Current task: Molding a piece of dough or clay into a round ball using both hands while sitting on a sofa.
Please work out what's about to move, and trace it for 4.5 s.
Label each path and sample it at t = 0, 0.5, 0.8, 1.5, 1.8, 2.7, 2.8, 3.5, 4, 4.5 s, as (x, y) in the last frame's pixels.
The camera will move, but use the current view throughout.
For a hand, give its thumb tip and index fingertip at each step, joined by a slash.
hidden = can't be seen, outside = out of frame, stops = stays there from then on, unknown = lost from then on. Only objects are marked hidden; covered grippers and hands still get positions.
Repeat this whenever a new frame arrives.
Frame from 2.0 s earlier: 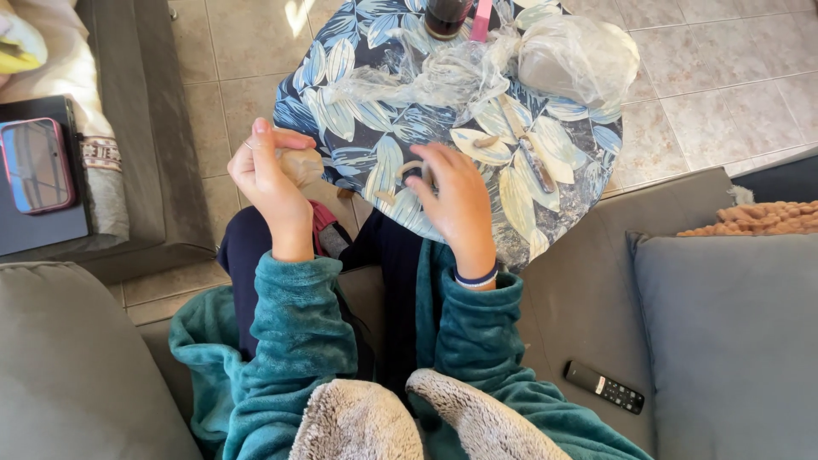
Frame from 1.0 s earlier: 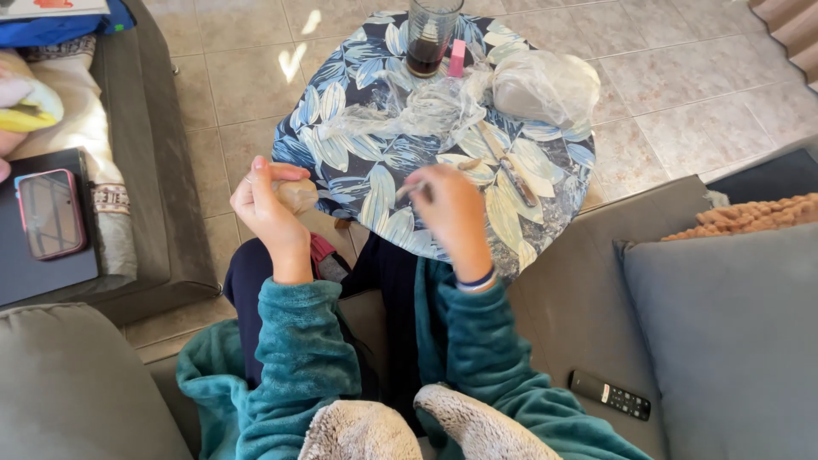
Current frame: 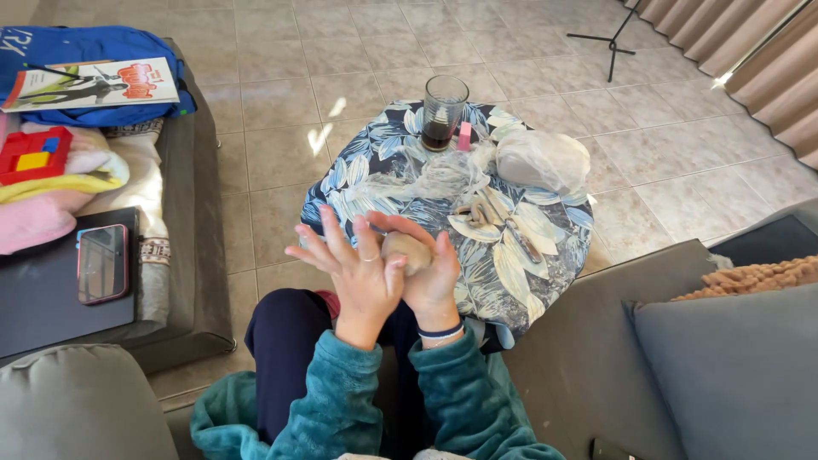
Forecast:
beige clay ball: (408, 252) (412, 262) (430, 264) (347, 261) (402, 256) (345, 282) (350, 284) (390, 278) (423, 286) (426, 295)
left hand: (400, 256)/(356, 216) (401, 269)/(341, 213) (314, 265)/(291, 206) (327, 236)/(341, 247) (413, 268)/(403, 211) (284, 258)/(291, 232) (281, 259)/(284, 234) (333, 263)/(335, 234) (362, 253)/(379, 229) (427, 289)/(444, 272)
right hand: (451, 233)/(387, 215) (433, 232)/(401, 229) (461, 237)/(444, 217) (410, 249)/(391, 196) (429, 237)/(392, 209) (364, 280)/(337, 256) (361, 287)/(344, 261) (400, 251)/(384, 241) (442, 242)/(427, 246) (469, 254)/(479, 206)

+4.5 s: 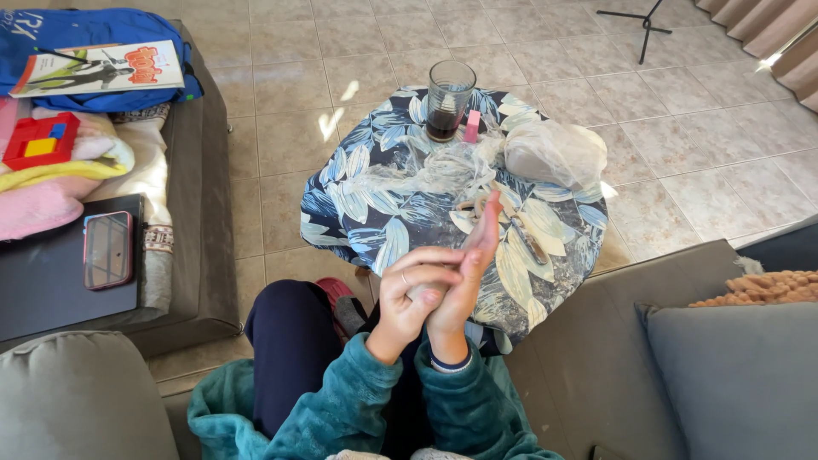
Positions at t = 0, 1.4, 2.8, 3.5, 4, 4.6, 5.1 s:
beige clay ball: (432, 294) (398, 323) (450, 318) (427, 306) (425, 298) (423, 291) (323, 261)
left hand: (433, 289)/(452, 270) (344, 348)/(300, 255) (428, 334)/(469, 267) (399, 299)/(419, 239) (444, 296)/(448, 305) (427, 291)/(439, 261) (297, 222)/(332, 237)
right hand: (478, 253)/(491, 202) (443, 355)/(434, 247) (516, 280)/(489, 207) (463, 334)/(469, 229) (485, 290)/(452, 219) (457, 265)/(409, 229) (493, 329)/(493, 325)

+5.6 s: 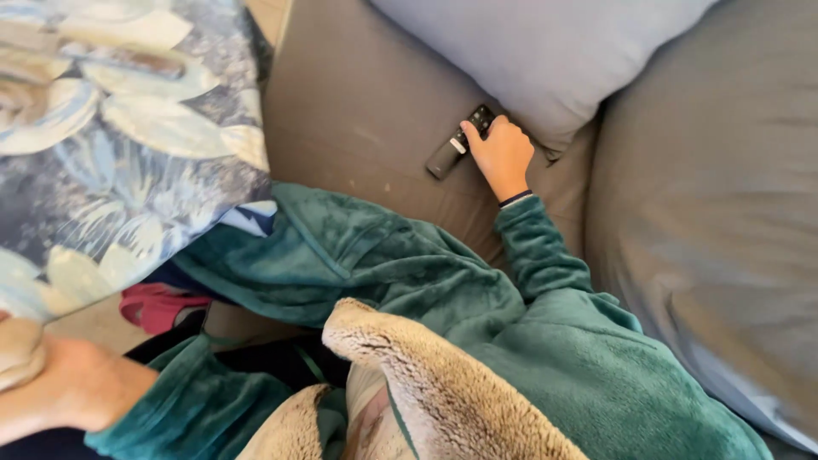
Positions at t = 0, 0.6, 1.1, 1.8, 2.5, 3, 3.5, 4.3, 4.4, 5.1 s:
beige clay ball: outside (40, 389) (66, 376) (61, 367) (72, 353) (69, 356) (70, 355) (72, 355) stops
black remote control: (459, 142) (434, 143) (111, 182) (87, 231) (82, 235) (77, 241) (69, 243) (74, 240) stops
right hand: (464, 127)/(491, 139) (429, 125)/(434, 114) (135, 106)/(115, 82) (69, 163)/(56, 189) (68, 173)/(54, 196) (45, 184)/(26, 188) (48, 176)/(8, 174) (56, 177)/(33, 185) (56, 177)/(45, 197) (48, 179)/(37, 199)

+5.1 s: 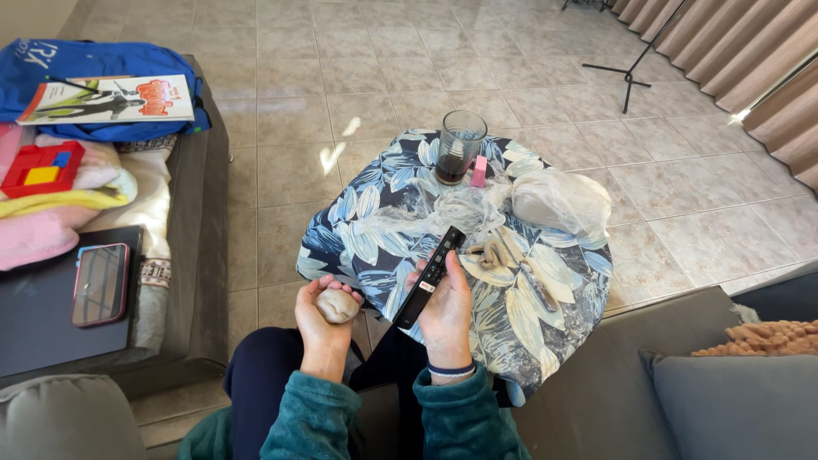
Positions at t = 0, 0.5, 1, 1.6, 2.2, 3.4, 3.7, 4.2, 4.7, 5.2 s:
beige clay ball: (337, 305) (338, 305) (340, 305) (355, 303) (359, 300) (404, 319) (444, 317) (505, 315) (410, 322) (434, 326)
black remote control: (429, 279) (424, 280) (420, 281) (429, 276) (436, 282) outside stops
left hand: (314, 280)/(326, 280) (315, 279)/(326, 280) (319, 278)/(329, 280) (334, 273)/(342, 275) (339, 270)/(347, 272) (378, 292)/(400, 290) (525, 416)/(517, 301) (429, 294)/(453, 261) (386, 273)/(405, 304) (433, 341)/(448, 287)
right hand: (456, 253)/(439, 253) (449, 255)/(436, 241) (443, 255)/(430, 240) (452, 254)/(444, 248) (456, 258)/(449, 244) (610, 345)/(606, 304) (530, 309)/(465, 266) (541, 292)/(503, 288) (464, 321)/(441, 296) (458, 291)/(429, 269)

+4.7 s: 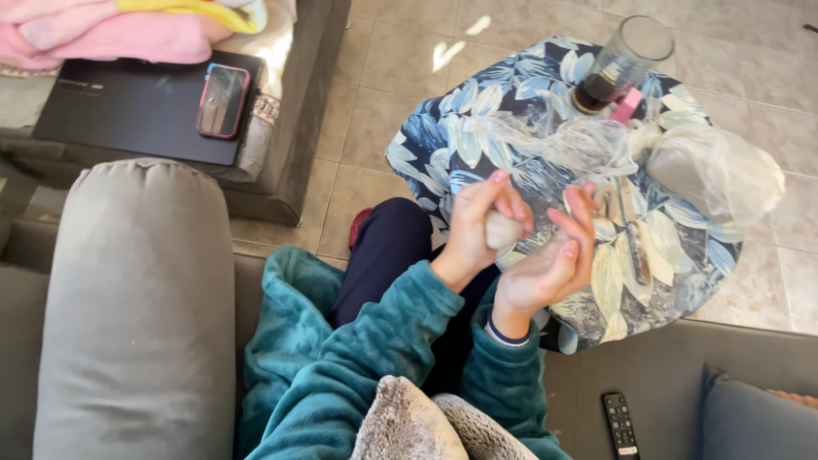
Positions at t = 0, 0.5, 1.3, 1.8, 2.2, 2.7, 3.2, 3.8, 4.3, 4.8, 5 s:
beige clay ball: (502, 230) (530, 240) (529, 234) (542, 272) (480, 242) (543, 281) (509, 263) (559, 260) (549, 239) (569, 236) (562, 234)
left hand: (499, 174)/(505, 211) (546, 241)/(574, 201) (515, 191)/(560, 166) (536, 261)/(585, 216) (407, 197)/(443, 116) (493, 268)/(572, 215) (453, 207)/(495, 179) outside outside outside outside
right hand: (572, 242)/(553, 213) (559, 221)/(538, 188) (550, 240)/(560, 161) (605, 274)/(616, 197) (524, 269)/(521, 179) (604, 285)/(613, 203) (558, 263)/(547, 196) (596, 250)/(586, 237) (581, 226)/(566, 216) (600, 221)/(576, 213) (593, 221)/(567, 212)

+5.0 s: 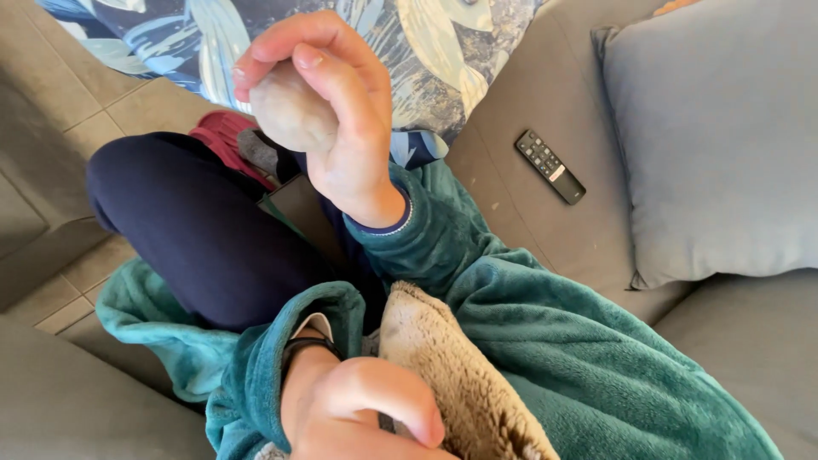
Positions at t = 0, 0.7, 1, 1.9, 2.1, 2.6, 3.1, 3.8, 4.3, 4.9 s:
beige clay ball: (294, 110) (284, 108) (289, 114) (341, 112) (349, 115) (316, 161) (269, 183) (307, 118) (291, 146) (273, 164)
left hand: (421, 416)/(422, 423) (535, 363)/(571, 358) (562, 358)/(578, 339) (472, 443)/(516, 370) (265, 244)/(255, 137) (213, 111)/(253, 42) (233, 131)/(267, 146) (188, 225)/(123, 81) (171, 134)/(210, 62) (219, 123)/(228, 90)
right hand: (313, 59)/(272, 74) (310, 57)/(274, 72) (309, 52)/(267, 75) (381, 51)/(331, 68) (398, 48)/(338, 61) (347, 116)/(296, 87) (276, 149)/outside (343, 59)/(304, 70) (335, 67)/(281, 14) (306, 145)/(315, 5)

